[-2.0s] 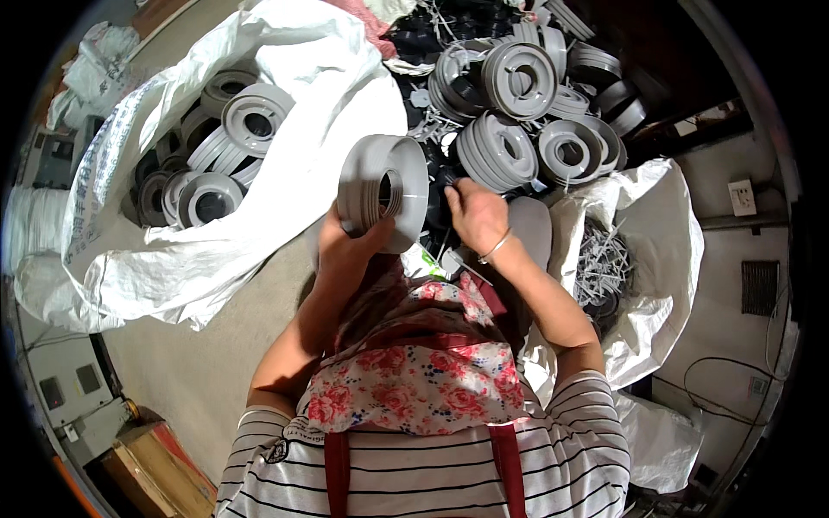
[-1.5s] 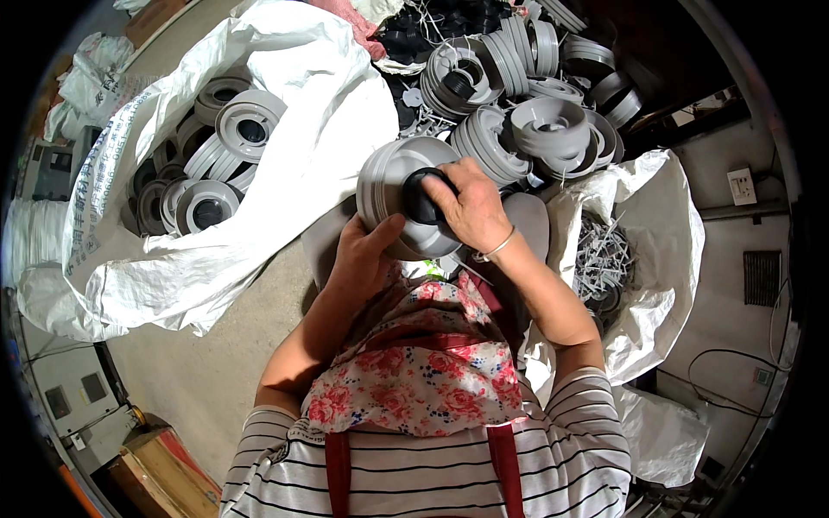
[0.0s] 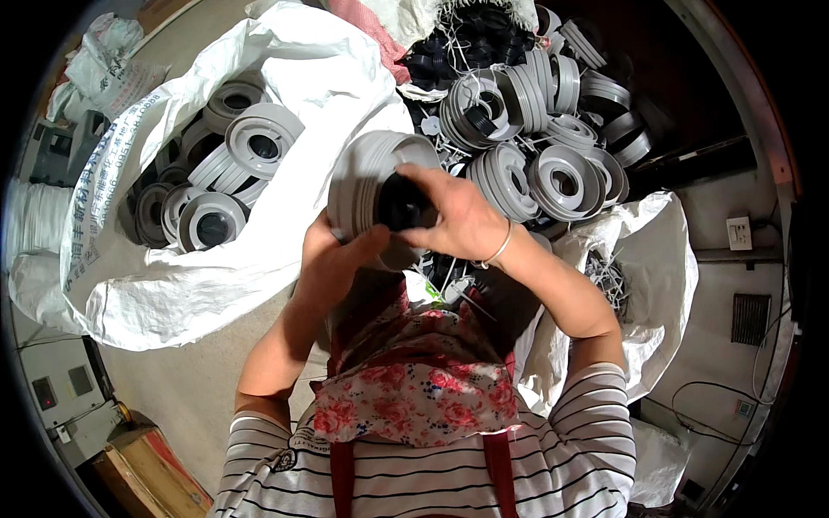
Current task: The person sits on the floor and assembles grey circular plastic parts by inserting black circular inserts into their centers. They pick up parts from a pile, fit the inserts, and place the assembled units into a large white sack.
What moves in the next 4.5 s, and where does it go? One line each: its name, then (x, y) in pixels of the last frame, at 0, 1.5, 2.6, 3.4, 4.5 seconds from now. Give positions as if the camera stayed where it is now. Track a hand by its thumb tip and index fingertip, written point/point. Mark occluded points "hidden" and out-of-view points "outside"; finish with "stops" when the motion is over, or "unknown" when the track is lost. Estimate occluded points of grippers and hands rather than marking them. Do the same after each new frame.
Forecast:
grey plastic ring: (378, 197) (237, 237) stops
grey plastic ring: hidden (422, 233) (423, 235) (420, 243) (282, 135)
black round insert: (405, 202) (231, 213) stops
left hand: (384, 233)/(376, 204) (408, 239)/(418, 226) (430, 275)/(418, 242) (416, 268)/(412, 245) (318, 205)/(245, 152)
right hand: (407, 238)/(401, 167) (435, 262)/(447, 213) (431, 247)/(440, 230) (434, 269)/(445, 218) (442, 220)/(469, 193)

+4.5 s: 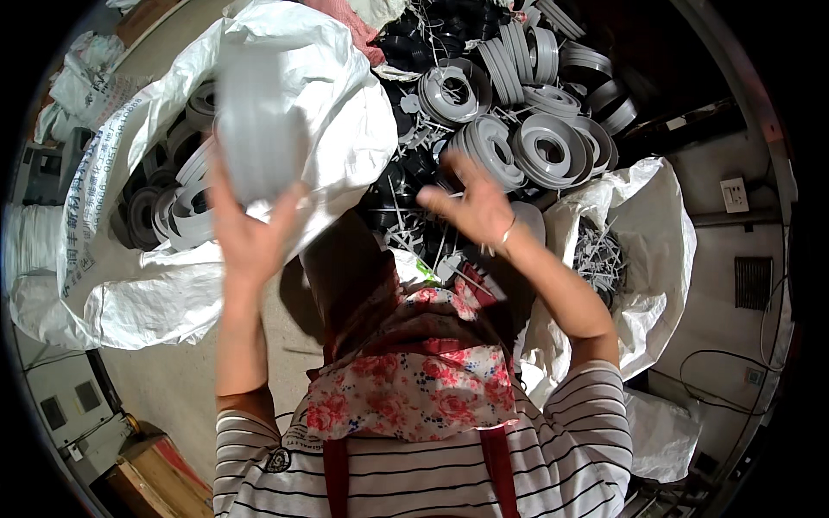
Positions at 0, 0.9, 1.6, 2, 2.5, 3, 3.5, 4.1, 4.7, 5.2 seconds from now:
grey plastic ring: (259, 123) (225, 157) (225, 157) (225, 157) (225, 157) (225, 157) (225, 157) (225, 157) (194, 163) hidden
grey plastic ring: (494, 150) (398, 207) (385, 199) (344, 192) (386, 211) (373, 205) (179, 175) (150, 93) hidden hidden
grey plastic ring: (469, 153) (440, 229) (439, 229) (439, 229) (439, 229) (439, 229) (439, 229) (439, 229) (426, 220) (429, 218)
black round insert: hidden hidden (460, 146) (439, 145) (405, 214) (388, 207) (172, 175) hidden hidden hidden
large white sack with blue print: (223, 179) (223, 179) (223, 179) (223, 179) (223, 179) (223, 179) (223, 179) (231, 152) (219, 163) (226, 162)
left hand: (296, 185)/(222, 140) (420, 255)/(397, 214) (402, 227)/(392, 213) (356, 224)/(351, 199) (377, 234)/(390, 214) (383, 245)/(383, 221) (212, 206)/(188, 166) (158, 91)/(148, 87) (220, 197)/(244, 164) (133, 99)/(121, 86)
right hand: (426, 193)/(451, 165) (455, 213)/(466, 217) (457, 156)/(465, 132) (439, 146)/(445, 142) (408, 242)/(402, 181) (401, 225)/(415, 217) (381, 236)/(392, 243) (395, 242)/(399, 223) (433, 279)/(430, 228) (433, 276)/(431, 232)

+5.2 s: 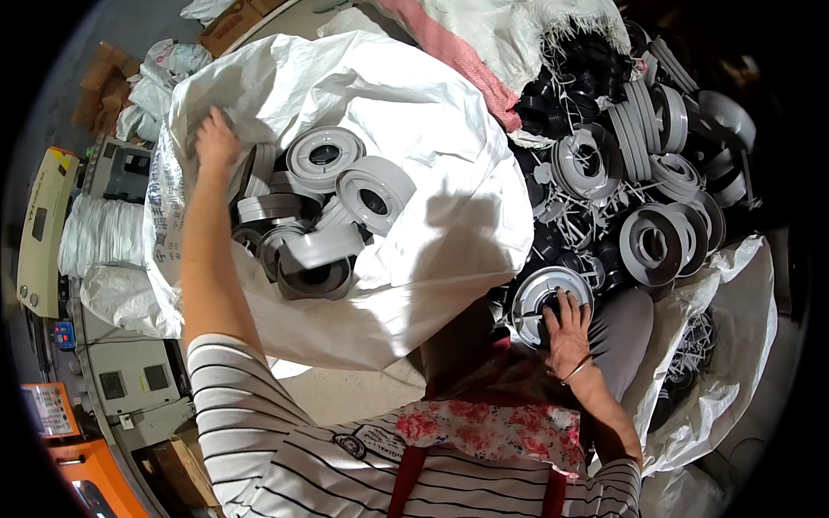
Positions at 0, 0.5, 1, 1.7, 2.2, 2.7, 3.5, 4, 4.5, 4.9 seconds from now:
grey plastic ring: (552, 304) (566, 298) (534, 360) (538, 330) (525, 330) (541, 329) (525, 331) (519, 295) (316, 183) (311, 217)
grey plastic ring: (587, 162) (587, 162) (587, 162) (587, 162) (587, 162) (587, 162) (587, 162) (587, 162) (585, 164) (545, 265)
black round insert: hidden hidden hidden hidden (588, 239) (534, 312) (526, 324) (435, 267) (303, 187) (310, 220)
large white sack with blue print: (339, 201) (347, 231) stops
left hand: (231, 128)/(215, 112) (396, 193)/(397, 176) (508, 374)/(524, 348) (532, 340)/(542, 332) (528, 347)/(535, 335) (536, 357)/(547, 347) (530, 347)/(539, 338) (536, 367)/(520, 325) (398, 274)/(303, 231) (552, 304)/(548, 292)
right hand: (542, 353)/(549, 310) (545, 344)/(563, 309) (591, 283)/(587, 271) (613, 275)/(612, 266) (594, 272)/(602, 268) (550, 358)/(556, 314) (543, 363)/(537, 327) (545, 326)/(529, 305) (565, 201)/(571, 194) (563, 308)/(564, 308)

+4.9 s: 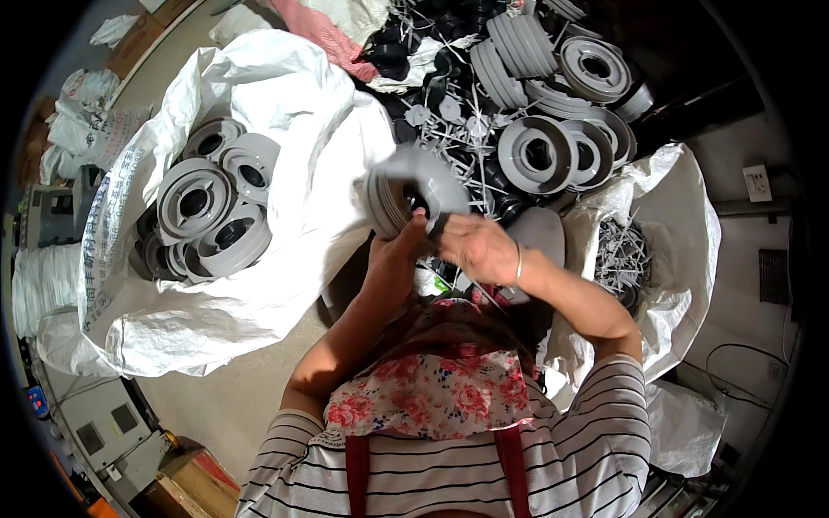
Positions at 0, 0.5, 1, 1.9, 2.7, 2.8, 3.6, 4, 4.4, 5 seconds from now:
grey plastic ring: (414, 194) (400, 254) (428, 248) (383, 226) (210, 207) stops
grey plastic ring: (538, 154) (538, 154) (538, 154) (538, 154) (402, 228) (407, 240) (422, 242) (418, 232) (416, 235) (392, 230)
black round insert: hidden (425, 175) (436, 237) (404, 225) (212, 207) stops
black round insert: hidden hidden hidden hidden (443, 191) (453, 186) (440, 239) (438, 228) (435, 242) (423, 235)
left hand: (426, 229)/(427, 221) (421, 283)/(412, 266) (416, 272)/(433, 263) (406, 287)/(386, 257) (404, 251)/(413, 239) (401, 257)/(412, 254) (426, 270)/(435, 262) (435, 281)/(426, 260) (432, 288)/(422, 262) (408, 292)/(384, 255)
right hand: (449, 235)/(452, 235) (434, 191)/(440, 177) (443, 267)/(448, 220) (442, 235)/(456, 208) (457, 201)/(445, 180) (458, 200)/(457, 185) (452, 269)/(448, 215) (433, 257)/(445, 234) (427, 241)/(444, 260) (440, 247)/(452, 269)

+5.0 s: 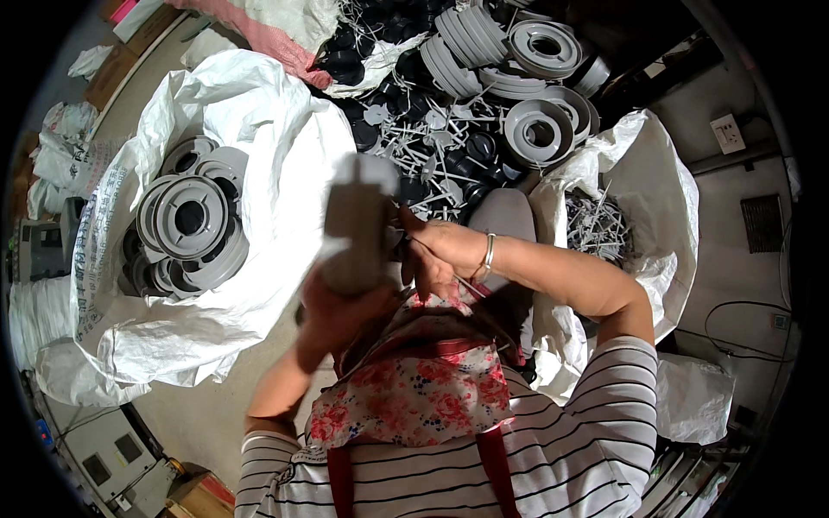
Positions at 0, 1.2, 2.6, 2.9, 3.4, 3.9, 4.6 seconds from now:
grey plastic ring: (359, 223) (120, 204) (120, 204) (120, 204) (120, 204) (120, 204) hidden
grey plastic ring: (539, 131) (382, 240) (372, 227) (343, 228) (190, 234) hidden hidden
black round insert: (391, 227) (119, 204) (119, 204) (119, 204) (119, 204) (119, 204) hidden
black round insert: hidden (407, 198) (390, 234) (360, 231) (193, 235) hidden hidden
large white sack with blue print: (214, 220) (214, 220) (214, 220) (214, 220) (214, 220) (177, 187) (184, 200)
left hand: (374, 275)/(348, 241) (388, 254)/(391, 244) (387, 274)/(377, 253) (372, 287)/(352, 258) (230, 260)/(210, 217) (142, 217)/(129, 200) (160, 145)/(160, 135)
right hand: (403, 231)/(419, 252) (415, 221)/(422, 213) (385, 244)/(392, 233) (375, 238)/(401, 249) (334, 254)/(340, 265) (369, 234)/(374, 242) (447, 54)/(471, 40)

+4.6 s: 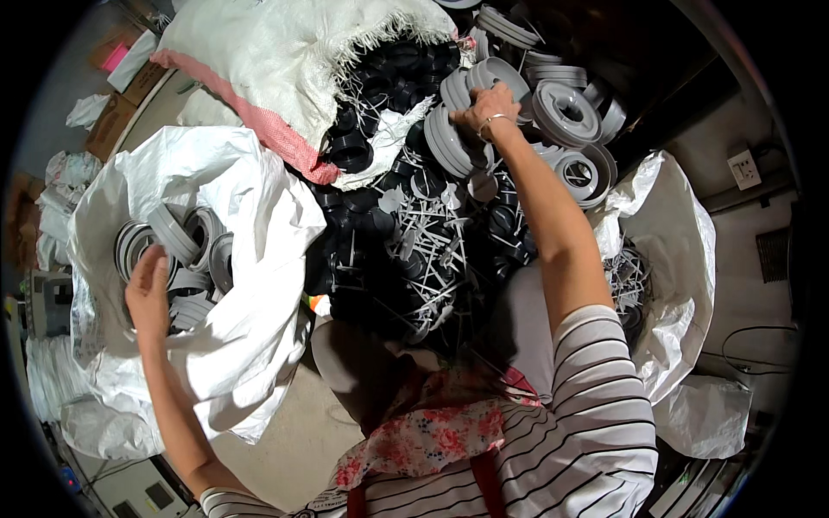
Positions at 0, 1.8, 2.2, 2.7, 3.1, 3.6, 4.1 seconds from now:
grey plastic ring: (464, 98) (392, 273) (393, 328) (404, 346) (406, 350) (348, 348) (354, 344)
grey plastic ring: (497, 88) (427, 289) (427, 343) (439, 359) (455, 364) (458, 382) (458, 382)
black round insert: hidden hidden hidden hidden hidden (389, 283) (406, 277)
left hand: (165, 263)/(162, 247) (405, 284)/(395, 271) (393, 332)/(404, 320) (379, 336)/(409, 332) (394, 364)/(390, 348) (368, 368)/(354, 350) (373, 359)/(367, 340)
right hand: (452, 120)/(475, 97) (483, 269)/(492, 246) (414, 337)/(414, 330) (426, 364)/(425, 354) (463, 310)/(464, 327) (403, 294)/(405, 278) (419, 286)/(419, 266)

